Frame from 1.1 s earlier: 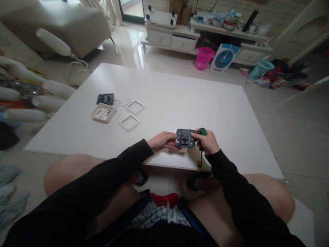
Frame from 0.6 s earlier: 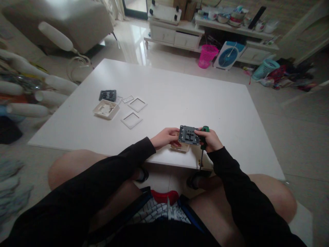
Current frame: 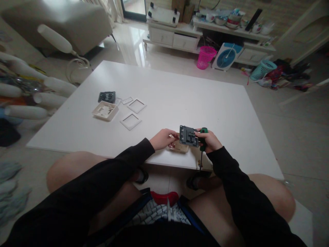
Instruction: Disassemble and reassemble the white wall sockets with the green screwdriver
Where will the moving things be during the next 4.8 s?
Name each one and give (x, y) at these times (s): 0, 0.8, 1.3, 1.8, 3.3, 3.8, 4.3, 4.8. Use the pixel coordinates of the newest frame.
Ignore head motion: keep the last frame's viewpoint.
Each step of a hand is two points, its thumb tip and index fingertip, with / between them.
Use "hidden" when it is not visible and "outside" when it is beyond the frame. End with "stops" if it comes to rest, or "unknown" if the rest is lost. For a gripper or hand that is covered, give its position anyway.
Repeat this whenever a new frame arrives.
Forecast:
dark gray socket module with white face: (189, 136) (180, 138) (178, 140) (179, 140) (185, 131) (174, 141) (175, 147) (176, 150)
green-handled screwdriver: (203, 142) (198, 144) (197, 146) (197, 147) (199, 142) (188, 149) (184, 149) (184, 149)
left hand: (178, 141)/(181, 142) (183, 133)/(176, 131) (184, 135)/(175, 132) (184, 134)/(176, 132) (176, 126)/(177, 128) (172, 122)/(182, 130) (180, 131)/(186, 139) (185, 136)/(185, 145)
right hand: (192, 133)/(196, 132) (186, 134)/(188, 134) (186, 138)/(187, 134) (185, 138)/(187, 135) (191, 132)/(193, 133) (177, 151)/(177, 144) (173, 155)/(178, 144) (172, 155)/(180, 146)

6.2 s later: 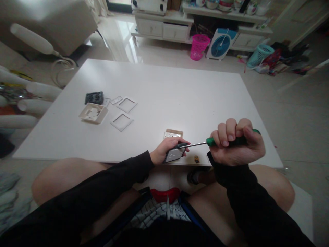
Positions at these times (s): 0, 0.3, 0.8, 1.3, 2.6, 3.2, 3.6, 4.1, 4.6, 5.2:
dark gray socket module with white face: (175, 153) (176, 159) (177, 164) (176, 159) (173, 148) (175, 133) (177, 138) (180, 139) stops
green-handled screwdriver: (218, 141) (213, 135) (202, 134) (210, 133) (219, 129) (195, 139) (200, 142) (205, 141) (204, 143) (204, 140)
left hand: (178, 140)/(189, 145) (184, 145)/(189, 154) (184, 155)/(193, 160) (181, 145)/(190, 153) (174, 131)/(184, 137) (170, 128)/(177, 127) (173, 134)/(179, 131) (177, 141)/(181, 136) (175, 139)/(178, 136) (175, 138)/(175, 140)
right hand: (245, 126)/(241, 141) (222, 113)/(226, 128) (203, 107)/(211, 119) (221, 105)/(224, 123) (233, 103)/(231, 118) (182, 131)/(184, 132) (187, 135)/(187, 135) (193, 134)/(192, 135) (191, 137)/(193, 140) (189, 135)/(194, 139)

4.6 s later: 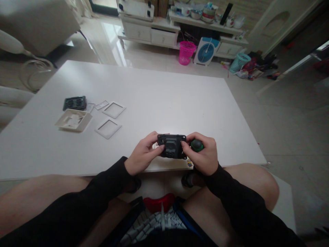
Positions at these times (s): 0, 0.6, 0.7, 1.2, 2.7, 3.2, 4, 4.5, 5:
dark gray socket module with white face: (172, 146) (171, 147) (171, 147) (171, 148) (176, 157) (176, 156) (176, 157) (173, 152) (173, 143)
left hand: (166, 146)/(170, 142) (166, 145)/(167, 147) (166, 146)/(167, 147) (167, 146)/(168, 148) (170, 160)/(177, 149) (170, 159)/(176, 149) (165, 160)/(175, 150) (168, 157)/(170, 144) (168, 147)/(169, 141)
right hand: (183, 143)/(184, 145) (181, 141)/(185, 144) (180, 141)/(186, 144) (181, 142)/(186, 145) (178, 142)/(181, 145) (179, 143)/(182, 145) (179, 143)/(180, 145) (178, 143)/(179, 142) (180, 135)/(186, 135)

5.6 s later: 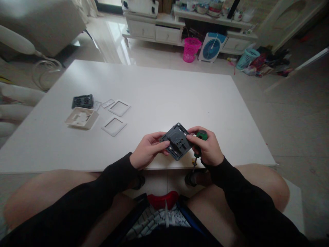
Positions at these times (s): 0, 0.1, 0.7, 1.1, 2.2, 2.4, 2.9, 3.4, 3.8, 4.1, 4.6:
left hand: (172, 143)/(174, 138) (171, 142)/(172, 138) (171, 143)/(166, 141) (170, 143)/(166, 142) (167, 139)/(161, 140) (167, 139)/(162, 143) (167, 142)/(162, 144) (168, 143)/(162, 145) (167, 144)/(162, 145) (166, 144)/(162, 145) (167, 142)/(163, 142)
right hand: (185, 135)/(188, 134) (183, 138)/(186, 138) (187, 135)/(190, 136) (187, 134)/(191, 136) (182, 141)/(187, 141) stops

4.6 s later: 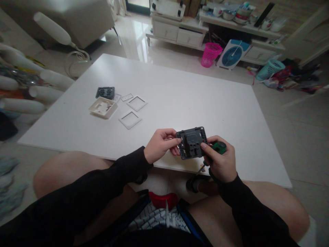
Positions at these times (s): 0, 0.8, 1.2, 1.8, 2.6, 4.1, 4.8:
left hand: (187, 143)/(180, 142) (188, 153)/(184, 147) (188, 153)/(182, 148) (186, 153)/(179, 149) stops

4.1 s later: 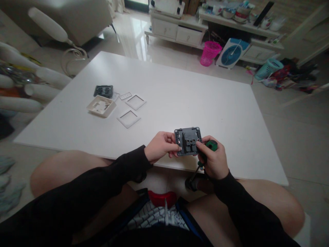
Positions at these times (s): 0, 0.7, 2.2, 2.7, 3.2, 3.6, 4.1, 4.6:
dark gray socket module with white face: (188, 141) (189, 141) (189, 141) (185, 145) (188, 143) (189, 143) (189, 148) (183, 153)
green-handled screwdriver: (205, 154) (206, 154) (211, 153) (207, 166) (210, 165) (213, 164) (213, 163) (210, 159)
left hand: (183, 151)/(176, 147) (183, 151)/(177, 147) (182, 149)/(181, 142) (171, 138)/(183, 132) (179, 137)/(181, 131) (179, 139)/(180, 130) (182, 142)/(186, 140) (179, 163)/(183, 149)
right hand: (195, 141)/(201, 145) (197, 140)/(201, 144) (197, 144)/(201, 145) (196, 155)/(191, 154) (200, 151)/(196, 153) (202, 150)/(199, 155) (201, 154)/(194, 153) (192, 162)/(188, 161)

